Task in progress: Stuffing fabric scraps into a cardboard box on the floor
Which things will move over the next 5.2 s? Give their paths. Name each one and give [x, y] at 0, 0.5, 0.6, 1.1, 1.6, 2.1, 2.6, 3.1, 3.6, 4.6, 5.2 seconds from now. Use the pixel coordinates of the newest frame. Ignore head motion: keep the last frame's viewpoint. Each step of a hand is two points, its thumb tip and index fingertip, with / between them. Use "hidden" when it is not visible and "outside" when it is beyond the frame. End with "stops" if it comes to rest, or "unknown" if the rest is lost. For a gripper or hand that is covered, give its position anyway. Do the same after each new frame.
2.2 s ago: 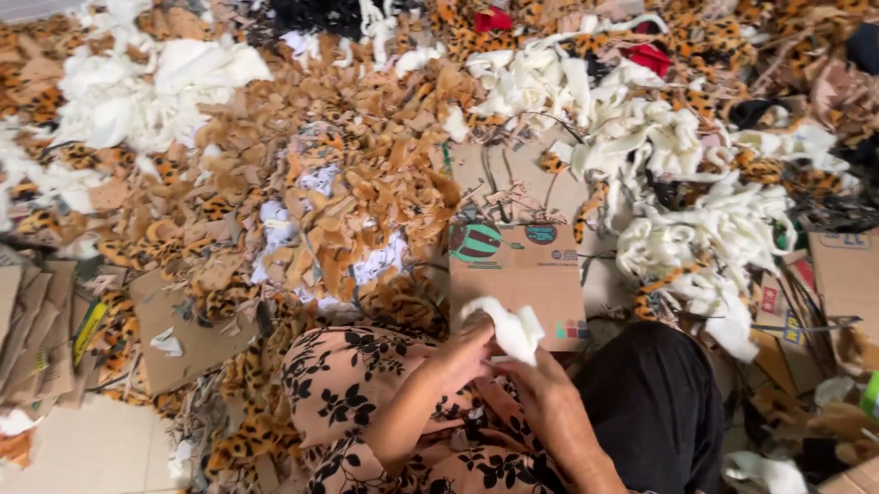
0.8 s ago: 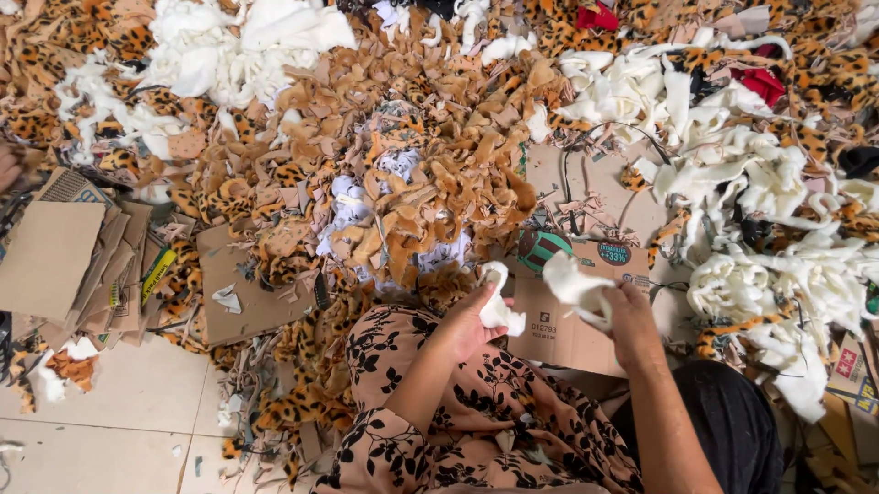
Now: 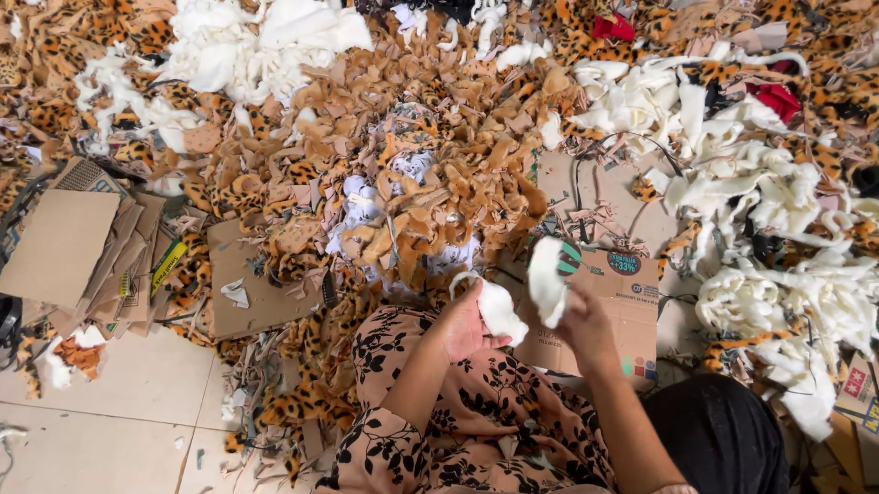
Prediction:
long white fabric scrap: [547, 280] [530, 290] stops
white fabric scrap with thin tail: [499, 312] [522, 329] [528, 329] [569, 319] [565, 309] [570, 317] stops
tapered white fabric scrap: hidden hidden hidden hidden hidden hidden hidden hidden [875, 377] [601, 339] [617, 339]
left hand: [483, 277]/[505, 296] [519, 300]/[536, 319] [534, 305]/[536, 313] [546, 291]/[542, 277] [513, 343]/[525, 328] [537, 353]/[542, 317] [553, 358]/[561, 321] [786, 379]/[829, 352] [737, 374]/[731, 348] [562, 357]/[557, 318] [519, 339]/[527, 306]
right hand: [560, 310]/[576, 283] [529, 356]/[528, 345] [536, 353]/[539, 341] [573, 345]/[582, 340] [559, 330]/[561, 300] [596, 342]/[597, 306] [708, 340]/[733, 317] [804, 408]/[854, 407] [734, 388]/[742, 371] [623, 355]/[632, 343] [560, 329]/[567, 321]

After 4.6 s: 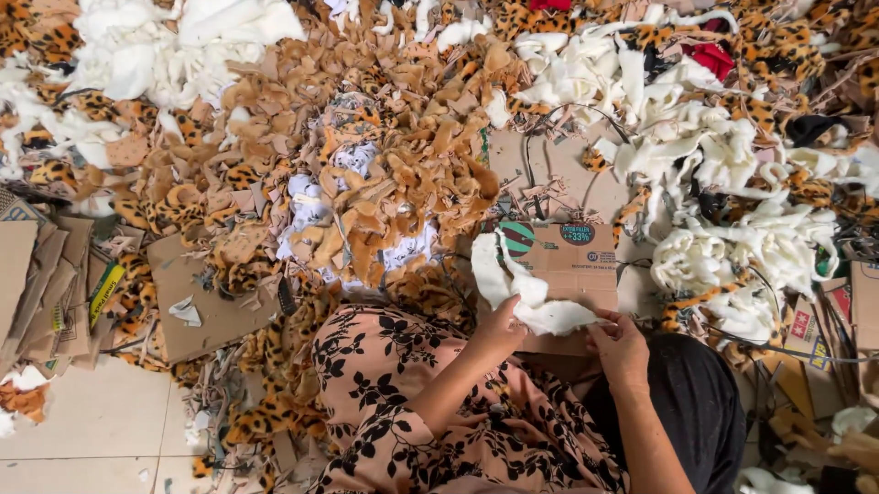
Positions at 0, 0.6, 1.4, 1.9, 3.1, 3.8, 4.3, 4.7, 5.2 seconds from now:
long white fabric scrap: [489, 272] [489, 272] [489, 272] [489, 272] [518, 280] [512, 272] [513, 273] [511, 280] [511, 280]
left hand: [529, 337]/[521, 299] [484, 324]/[490, 290] [478, 332]/[485, 299] [478, 333]/[486, 298] [481, 344]/[499, 296] [492, 347]/[513, 306] [492, 347]/[514, 311] [497, 338]/[505, 304] [499, 340]/[507, 308]
right hand: [590, 327]/[597, 314] [525, 309]/[531, 301] [527, 277]/[530, 263] [513, 286]/[520, 279] [530, 283]/[539, 286] [512, 292]/[516, 261] [550, 269]/[553, 270] [521, 296]/[539, 263] [520, 294]/[532, 266]

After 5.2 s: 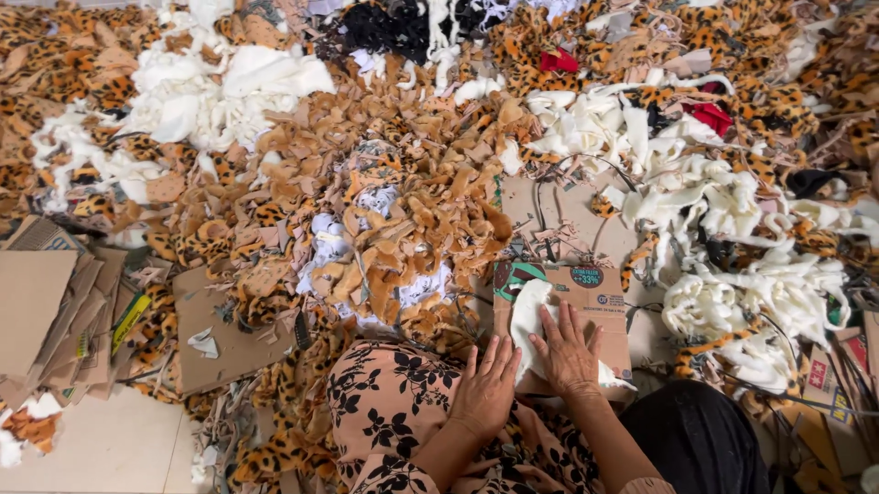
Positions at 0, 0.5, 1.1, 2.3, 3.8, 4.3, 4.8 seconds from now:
curved white fabric strip: hidden hidden hidden [579, 292] [599, 295] [597, 286] [597, 286]
left hand: [510, 381]/[519, 348] [525, 353]/[527, 322] [630, 233]/[643, 197] [546, 307]/[562, 301] [541, 304]/[547, 271] [481, 319]/[483, 299] [517, 289]/[528, 278]
right hand: [532, 335]/[543, 307] [538, 336]/[548, 304] [653, 236]/[661, 208] [615, 290]/[605, 260] [610, 332]/[629, 309] [600, 346]/[614, 308] [550, 328]/[562, 302]

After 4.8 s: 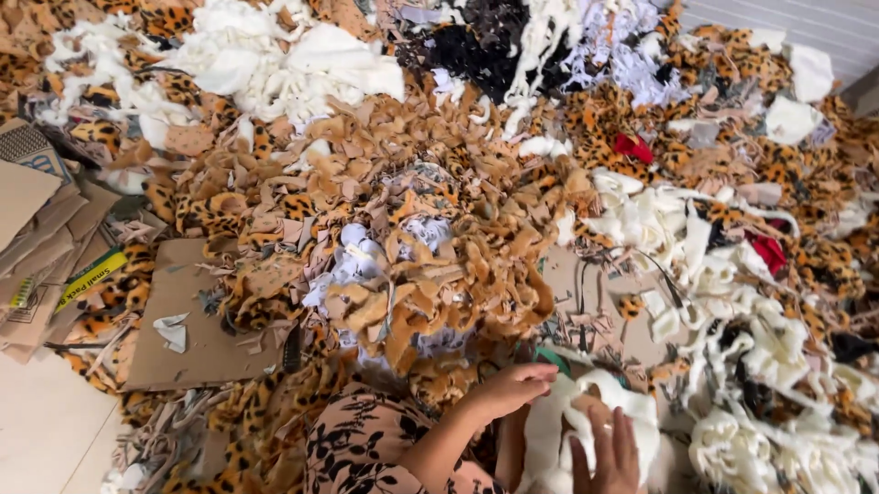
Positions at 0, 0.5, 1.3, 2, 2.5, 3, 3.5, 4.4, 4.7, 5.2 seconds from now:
heap of tan and lilac fabric scraps: [429, 281] [429, 281] [402, 261] [382, 255] stops
bunch of white fabric strips: [646, 220] [646, 220] [646, 220] [646, 220] [629, 228] [519, 275] [501, 322] [560, 293] [632, 315] [733, 477]
left hand: [549, 383]/[558, 370] [542, 354]/[550, 355] [463, 325]/[470, 310] [589, 288]/[601, 251] [583, 274]/[585, 231] [469, 316]/[458, 310] [475, 355]/[477, 335] [507, 334]/[512, 289] [614, 342]/[620, 307] outside/[736, 465]
right hand: [571, 437]/[594, 413] [516, 392]/[535, 358] [419, 279]/[444, 241] [598, 267]/[599, 253] [587, 249]/[607, 222] [467, 315]/[469, 290] [428, 412]/[437, 371] [512, 300]/[498, 278] [635, 332]/[625, 322] [702, 492]/[701, 467]

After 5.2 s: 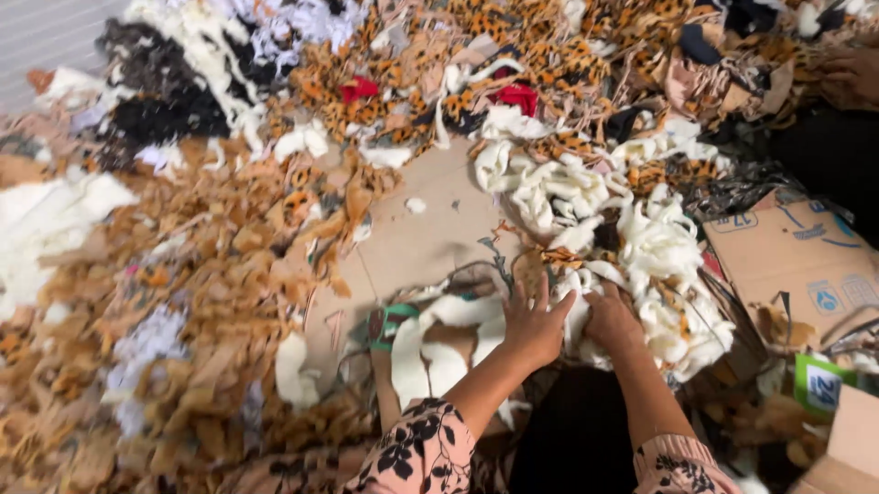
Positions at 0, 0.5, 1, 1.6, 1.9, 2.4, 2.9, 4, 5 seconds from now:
wide white fabric scrap: hidden hidden hidden hidden [627, 331] [520, 455] [467, 367] [456, 363] [456, 363]
cardboard piece with green logo: [446, 357] [446, 357] [446, 357] [446, 357] [446, 357] [446, 357] [446, 357] [450, 390] [452, 358]
left hand: [561, 330]/[568, 290] [568, 405]/[563, 356] [528, 389]/[526, 346] [516, 367]/[510, 327] [548, 382]/[532, 338] [504, 417]/[507, 399] [441, 357]/[432, 321] [369, 415]/[373, 381] [392, 414]/[379, 383]
right hand: [588, 317]/[581, 296] [556, 357]/[559, 342] [578, 355]/[576, 334] [538, 340]/[545, 330] [635, 334]/[642, 329] [519, 447]/[506, 413] [472, 359]/[467, 337] outside/[398, 479] [514, 374]/[521, 351]

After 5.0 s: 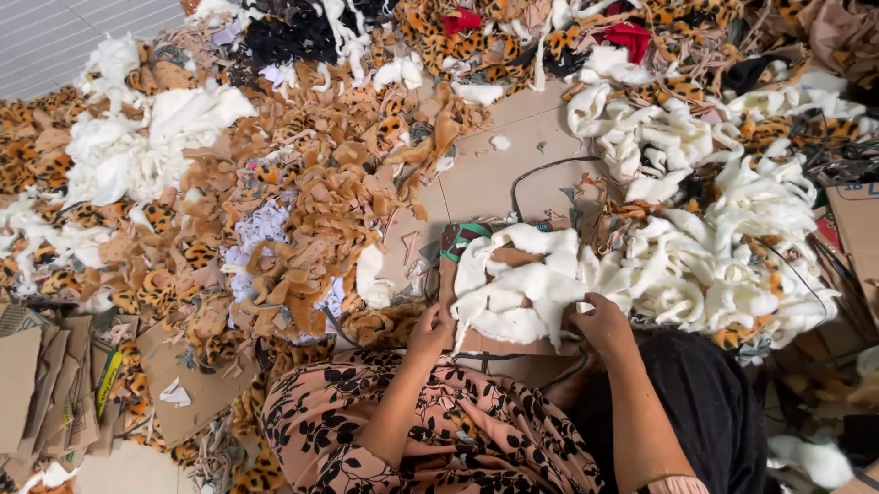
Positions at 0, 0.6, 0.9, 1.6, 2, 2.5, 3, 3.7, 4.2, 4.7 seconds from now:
small white fabric scrap: hidden [587, 301] [571, 287] [523, 244] [510, 262] [521, 255] [506, 254] [506, 254] [506, 254] hidden
narrow white fabric strip: hidden hidden hidden hidden hidden hidden hidden [504, 362] [468, 375] [457, 301]
left hand: [450, 326]/[441, 302] [543, 301]/[548, 269] [580, 322]/[589, 283] [490, 251]/[508, 216] [470, 263]/[477, 239] [485, 271]/[488, 238] [617, 290]/[620, 263] [489, 346]/[502, 332] [456, 384]/[470, 378] [447, 329]/[450, 318]
right hand: [569, 315]/[580, 298] [586, 306]/[598, 303] [574, 299]/[568, 308] [541, 208]/[528, 199] [516, 252]/[527, 232] [617, 280]/[624, 276] [628, 273]/[633, 283] [503, 355]/[490, 353] [476, 358]/[470, 358] [466, 264]/[461, 264]

